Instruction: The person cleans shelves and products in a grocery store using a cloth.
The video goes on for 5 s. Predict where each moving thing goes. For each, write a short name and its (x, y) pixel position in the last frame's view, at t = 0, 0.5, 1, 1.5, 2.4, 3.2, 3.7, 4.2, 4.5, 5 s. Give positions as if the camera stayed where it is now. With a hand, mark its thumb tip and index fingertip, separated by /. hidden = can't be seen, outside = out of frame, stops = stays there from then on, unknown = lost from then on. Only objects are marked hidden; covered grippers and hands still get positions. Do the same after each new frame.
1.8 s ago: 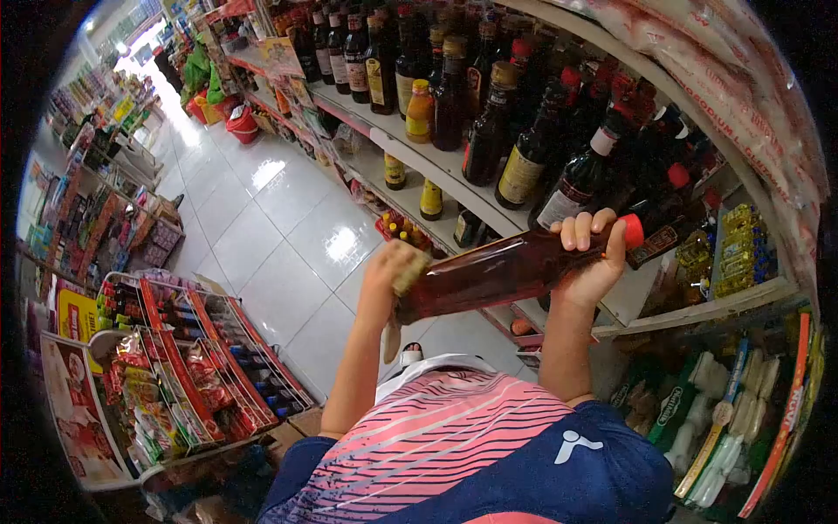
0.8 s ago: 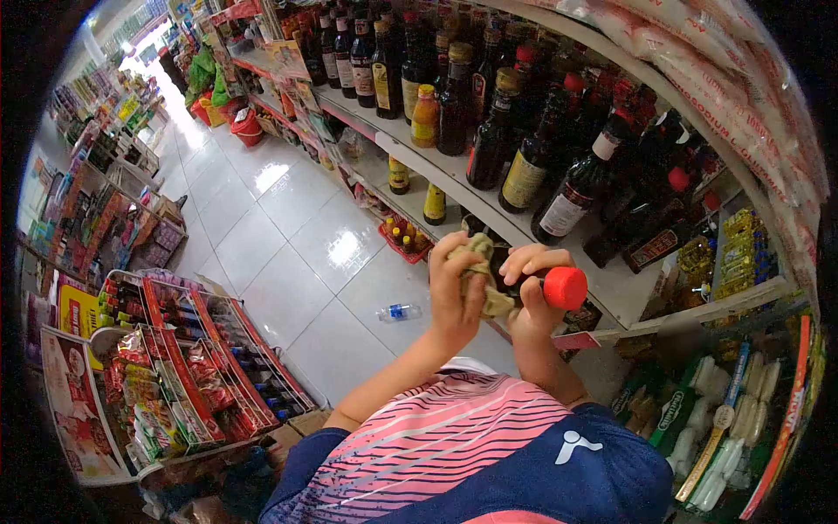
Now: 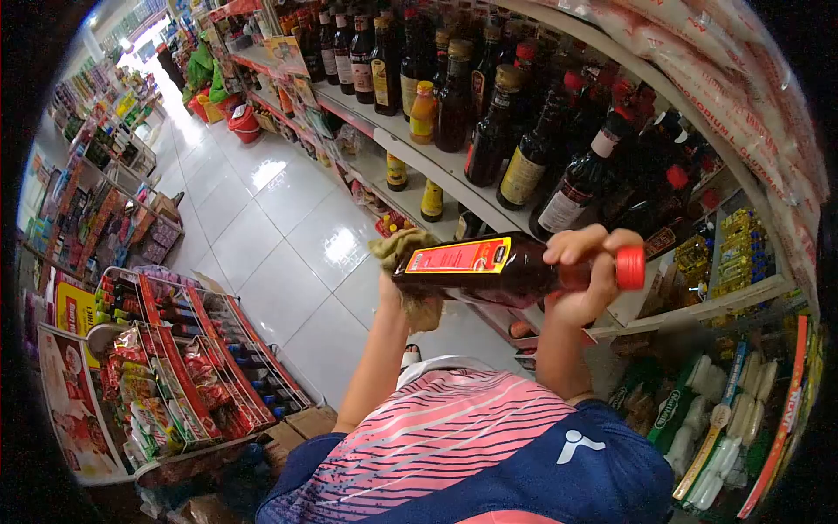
olive-green cloth: (403, 255) (485, 263) (436, 253) (393, 277) (380, 311) (359, 254) (334, 234) (485, 236) (444, 262) (428, 291)
dark sauce bottle with red cap: (504, 270) (512, 268) (498, 278) (487, 270) (434, 267) (399, 257) (434, 252) (481, 290) (591, 289) (666, 278)
left hand: (393, 239)/(416, 233) (481, 253)/(474, 238) (438, 250)/(439, 240) (374, 257)/(409, 239) (353, 291)/(369, 284) (362, 248)/(366, 241) (306, 216)/(329, 206) (479, 257)/(493, 231) (451, 256)/(449, 246) (435, 279)/(435, 271)
right hand: (607, 259)/(610, 238) (534, 250)/(543, 252) (535, 292)/(546, 272) (592, 239)/(590, 224) (472, 219)/(480, 218) (390, 245)/(399, 229) (403, 230)/(419, 227) (460, 248)/(465, 235) (627, 243)/(632, 253) (709, 225)/(708, 242)

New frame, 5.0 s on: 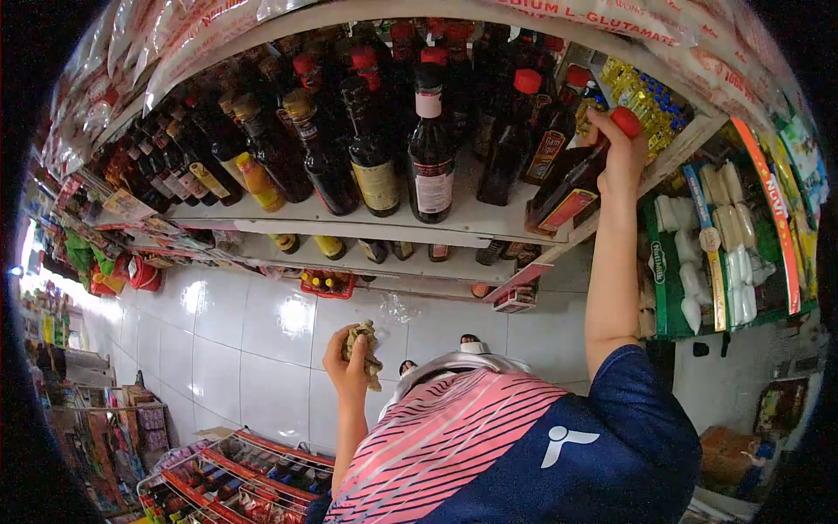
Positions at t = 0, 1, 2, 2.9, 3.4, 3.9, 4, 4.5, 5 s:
olive-green cloth: (363, 351) (390, 341) (577, 291) (591, 256) (469, 353) (405, 345) (403, 326) (359, 318) (363, 319)
dark sauce bottle with red cap: (576, 183) (558, 175) stops
dark sauce bottle with red cap: (505, 144) (505, 144) (505, 139) (491, 194) (438, 363) (363, 406) (348, 406) (319, 411) (333, 391)
left hand: (360, 337)/(356, 329) (391, 335)/(387, 325) (542, 150)/(501, 107) (528, 168)/(505, 170) (433, 487)/(437, 392) (316, 515)/(337, 456) (287, 516)/(313, 464) outside/(297, 469) (311, 493)/(316, 440)
right hand: (591, 112)/(600, 129) (561, 118)/(602, 105) (580, 289)/(583, 267) (589, 247)/(586, 224) (503, 356)/(416, 304) (333, 375)/(339, 377) (333, 355)/(346, 364) (339, 302)/(326, 322) (344, 297)/(340, 310)

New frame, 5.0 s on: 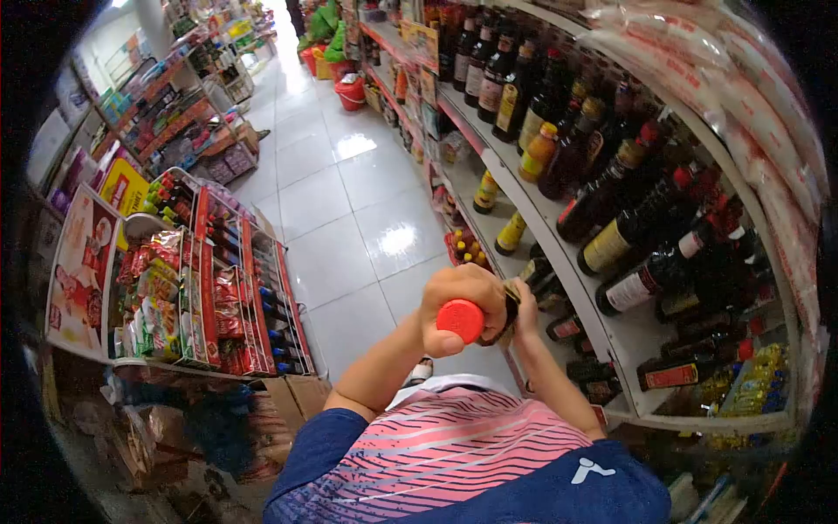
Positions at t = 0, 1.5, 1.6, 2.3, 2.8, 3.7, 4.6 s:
olive-green cloth: (509, 304) (491, 328) (495, 326) (518, 302) (469, 312) (481, 203) (458, 148)
dark sauce bottle with red cap: (482, 314) (447, 308) (449, 313) (467, 272) (416, 258) (450, 256) (460, 280)
left hand: (456, 348)/(485, 324) (370, 294)/(432, 290) (359, 301)/(430, 301) (470, 340)/(450, 269) (401, 277)/(424, 250) (433, 270)/(452, 243) (449, 329)/(448, 269)
right hand: (518, 279)/(504, 282) (499, 283)/(473, 285) (496, 288)/(467, 289) (517, 288)/(496, 271) (445, 335)/(474, 268) (436, 242)/(454, 209) (468, 139)/(432, 131)

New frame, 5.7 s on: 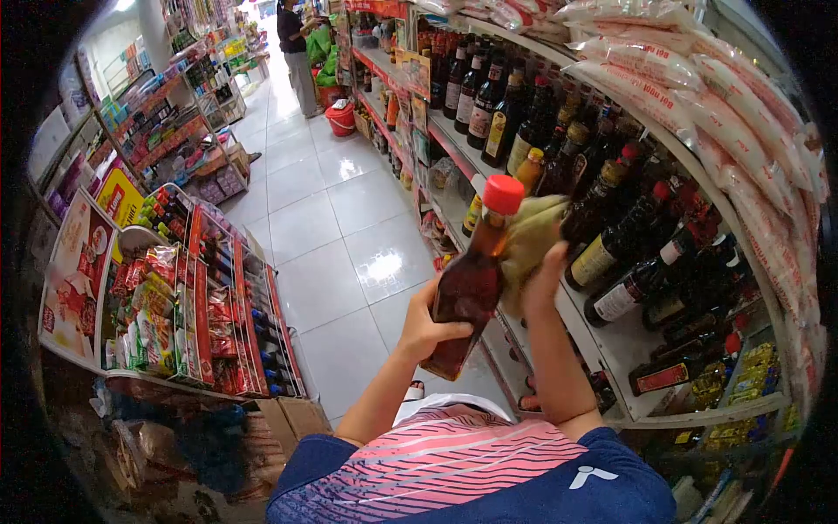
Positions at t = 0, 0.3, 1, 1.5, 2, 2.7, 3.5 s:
olive-green cloth: (530, 242) (502, 265) (512, 328) (500, 373) (467, 356) (502, 326) (463, 262)
dark sauce bottle with red cap: (467, 288) (458, 280) (471, 265) (478, 314) (492, 296) (479, 280) (446, 276)
left hand: (471, 332)/(465, 275) (466, 321)/(453, 271) (498, 304)/(463, 264) (466, 349)/(532, 275) (517, 291)/(508, 283) (475, 242)/(466, 240) (454, 252)/(447, 247)
right hand: (548, 225)/(532, 211) (497, 273)/(494, 271) (535, 316)/(505, 294) (507, 317)/(467, 316) (490, 309)/(451, 312) (517, 305)/(513, 300) (455, 283)/(456, 243)

